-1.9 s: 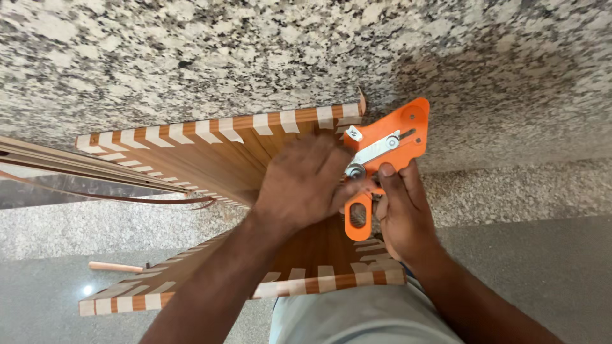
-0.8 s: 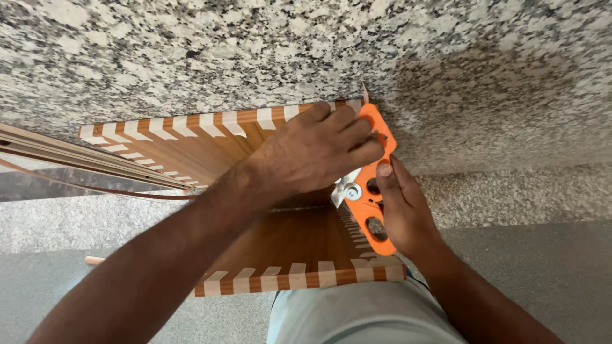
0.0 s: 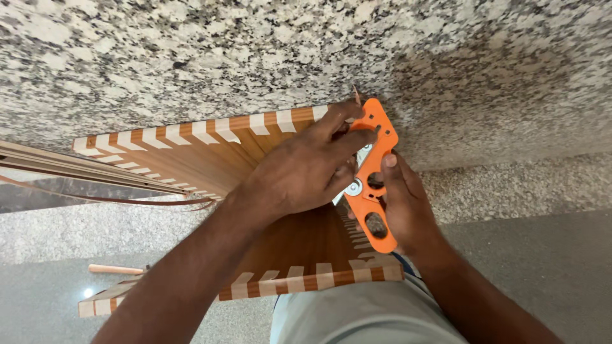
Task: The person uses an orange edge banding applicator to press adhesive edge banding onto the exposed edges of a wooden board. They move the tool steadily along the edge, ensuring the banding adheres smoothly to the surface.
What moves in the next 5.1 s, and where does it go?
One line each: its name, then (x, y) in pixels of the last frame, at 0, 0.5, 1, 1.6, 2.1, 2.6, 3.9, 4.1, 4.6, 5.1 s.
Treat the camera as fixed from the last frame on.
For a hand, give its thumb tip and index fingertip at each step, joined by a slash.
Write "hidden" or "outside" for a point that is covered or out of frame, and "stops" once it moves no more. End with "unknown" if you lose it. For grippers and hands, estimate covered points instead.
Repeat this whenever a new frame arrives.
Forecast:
orange edge banding trimmer: (370, 167) (380, 158) (377, 164) (371, 167) (391, 152) (404, 147) (414, 144) (413, 145) (410, 145) (401, 151)
left hand: (346, 164)/(367, 135) (349, 171)/(353, 148) (365, 177)/(373, 150) (362, 159)/(373, 137) (355, 172)/(351, 183) (349, 169)/(352, 185) (359, 193)/(350, 167) (358, 195)/(349, 168) (357, 198)/(349, 167) (372, 175)/(371, 152)
right hand: (391, 156)/(359, 156) (406, 150)/(376, 145) (399, 157)/(368, 145) (398, 158)/(367, 142) (398, 153)/(385, 137) (419, 149)/(398, 135) (428, 152)/(413, 130) (428, 151)/(411, 130) (419, 153)/(404, 134) (412, 155)/(394, 140)

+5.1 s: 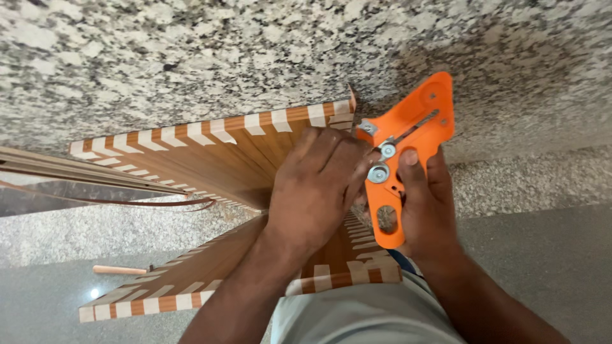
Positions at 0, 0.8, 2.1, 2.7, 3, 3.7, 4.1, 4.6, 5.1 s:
orange edge banding trimmer: (398, 148) (383, 154) (379, 150) (385, 151) (389, 149) (386, 153) (382, 159) (380, 156) (387, 155)
left hand: (369, 173)/(367, 150) (352, 168)/(345, 152) (365, 193)/(352, 178) (358, 196)/(359, 167) (363, 196)/(359, 178) (373, 188)/(350, 172) (364, 175)/(361, 151) (344, 187)/(357, 164) (365, 174)/(360, 155)
right hand: (409, 151)/(391, 137) (397, 157)/(374, 148) (395, 155)/(372, 144) (402, 154)/(379, 141) (408, 150)/(384, 137) (410, 158)/(382, 145) (393, 160)/(371, 153) (401, 162)/(373, 157) (397, 168)/(377, 162)

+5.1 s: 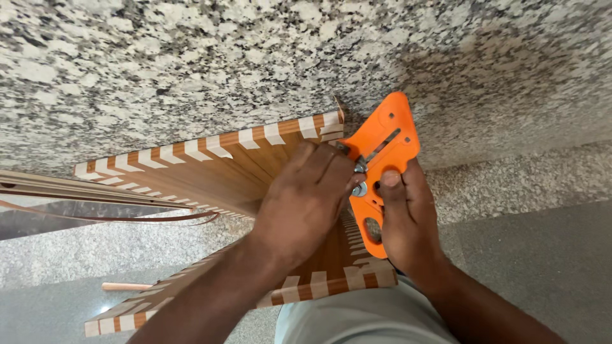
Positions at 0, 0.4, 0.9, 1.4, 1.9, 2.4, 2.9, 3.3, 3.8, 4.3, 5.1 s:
orange edge banding trimmer: (380, 163) (383, 186) (413, 151) (407, 137) (392, 142) (388, 141) (387, 142) (386, 141) (387, 148) (386, 155) (390, 158)
wooden board with taped edges: (234, 174) (234, 174) (241, 170) (239, 186) (234, 193) (233, 193) (231, 194) (232, 197) (228, 200) (235, 202) (238, 201)
left hand: (358, 182)/(352, 163) (350, 203)/(363, 186) (349, 150)/(334, 114) (352, 162)/(337, 132) (353, 173)/(335, 113) (354, 168)/(345, 134) (352, 165)/(344, 132) (350, 170)/(343, 133) (344, 187)/(335, 153) (348, 197)/(331, 163) (346, 195)/(328, 157)
right hand: (391, 176)/(372, 170) (395, 179)/(376, 182) (413, 155)/(410, 136) (394, 135)/(400, 122) (380, 140)/(386, 128) (373, 140)/(381, 126) (390, 134)/(386, 125) (386, 134)/(381, 125) (386, 147)/(381, 140) (385, 156)/(370, 159) (386, 160)/(376, 163)

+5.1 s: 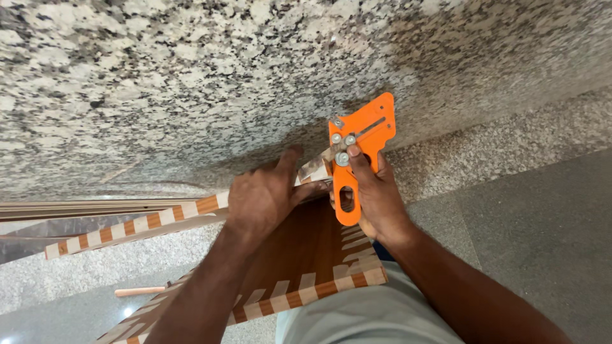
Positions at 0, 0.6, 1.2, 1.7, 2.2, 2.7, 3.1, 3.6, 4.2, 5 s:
left hand: (318, 189)/(295, 152) (320, 188)/(310, 146) (326, 185)/(316, 147) (324, 182)/(316, 149) (325, 180)/(315, 150) (325, 177)/(315, 155) (326, 175)/(316, 153) (319, 180)/(316, 149) (319, 172)/(313, 146) (324, 168)/(320, 141)
right hand: (352, 148)/(344, 152) (352, 149)/(341, 148) (342, 153)/(339, 152) (343, 152)/(342, 152) (346, 156)/(346, 153) (346, 158)/(342, 158) (348, 159)/(342, 156) (345, 154)/(340, 151) (347, 140)/(338, 146) (348, 144)/(342, 146)

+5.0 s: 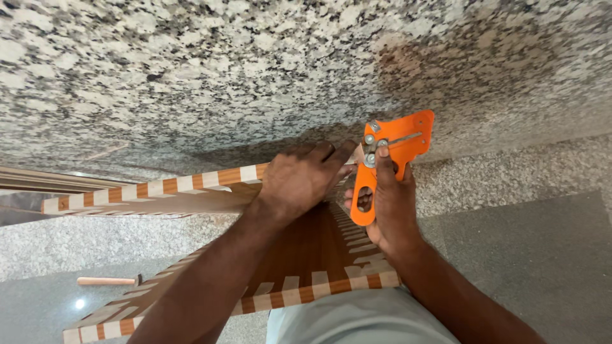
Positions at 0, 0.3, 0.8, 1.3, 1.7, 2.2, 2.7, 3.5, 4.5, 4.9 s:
orange edge banding trimmer: (385, 155) (384, 155) (385, 156) (385, 155) (387, 154) (384, 166) (438, 146) (386, 140) stops
left hand: (351, 170)/(351, 143) (350, 171)/(351, 144) (350, 171)/(349, 143) (336, 171)/(339, 140) (339, 166)/(333, 144) (330, 155)/(331, 134) (330, 160)/(361, 139) (346, 172)/(341, 135) (347, 174)/(332, 143) (348, 174)/(332, 145)
right hand: (384, 150)/(370, 151) (384, 150)/(371, 150) (383, 151)/(368, 150) (386, 153)/(373, 147) (384, 151)/(375, 149) (385, 164)/(372, 162) (441, 145)/(427, 143) (371, 144)/(372, 140) (371, 142)/(370, 144) (367, 147)/(367, 145)

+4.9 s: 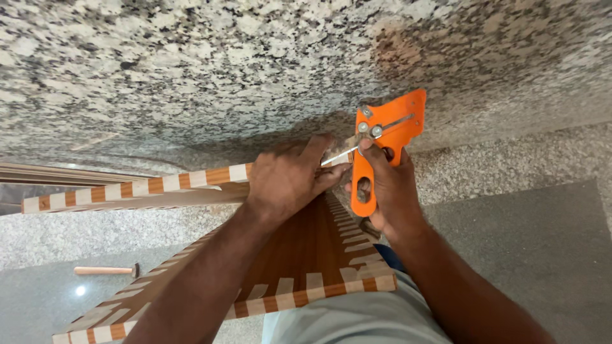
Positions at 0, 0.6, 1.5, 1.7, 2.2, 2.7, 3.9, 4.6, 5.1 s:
orange edge banding trimmer: (382, 139) (385, 137) (382, 138) (383, 136) (383, 140) (386, 145) (384, 154) (442, 144) (429, 141)
left hand: (344, 169)/(328, 139) (342, 174)/(334, 130) (340, 168)/(331, 139) (341, 169)/(332, 138) (339, 169)/(328, 148) (343, 170)/(332, 151) (341, 171)/(337, 154) (353, 179)/(336, 140) (348, 165)/(328, 156)
right hand: (364, 142)/(365, 139) (371, 140)/(368, 138) (368, 140)/(363, 139) (369, 140)/(367, 137) (364, 146)/(364, 142) (365, 149)/(366, 145) (365, 157)/(361, 152) (432, 146)/(424, 140) (415, 144)/(408, 140)

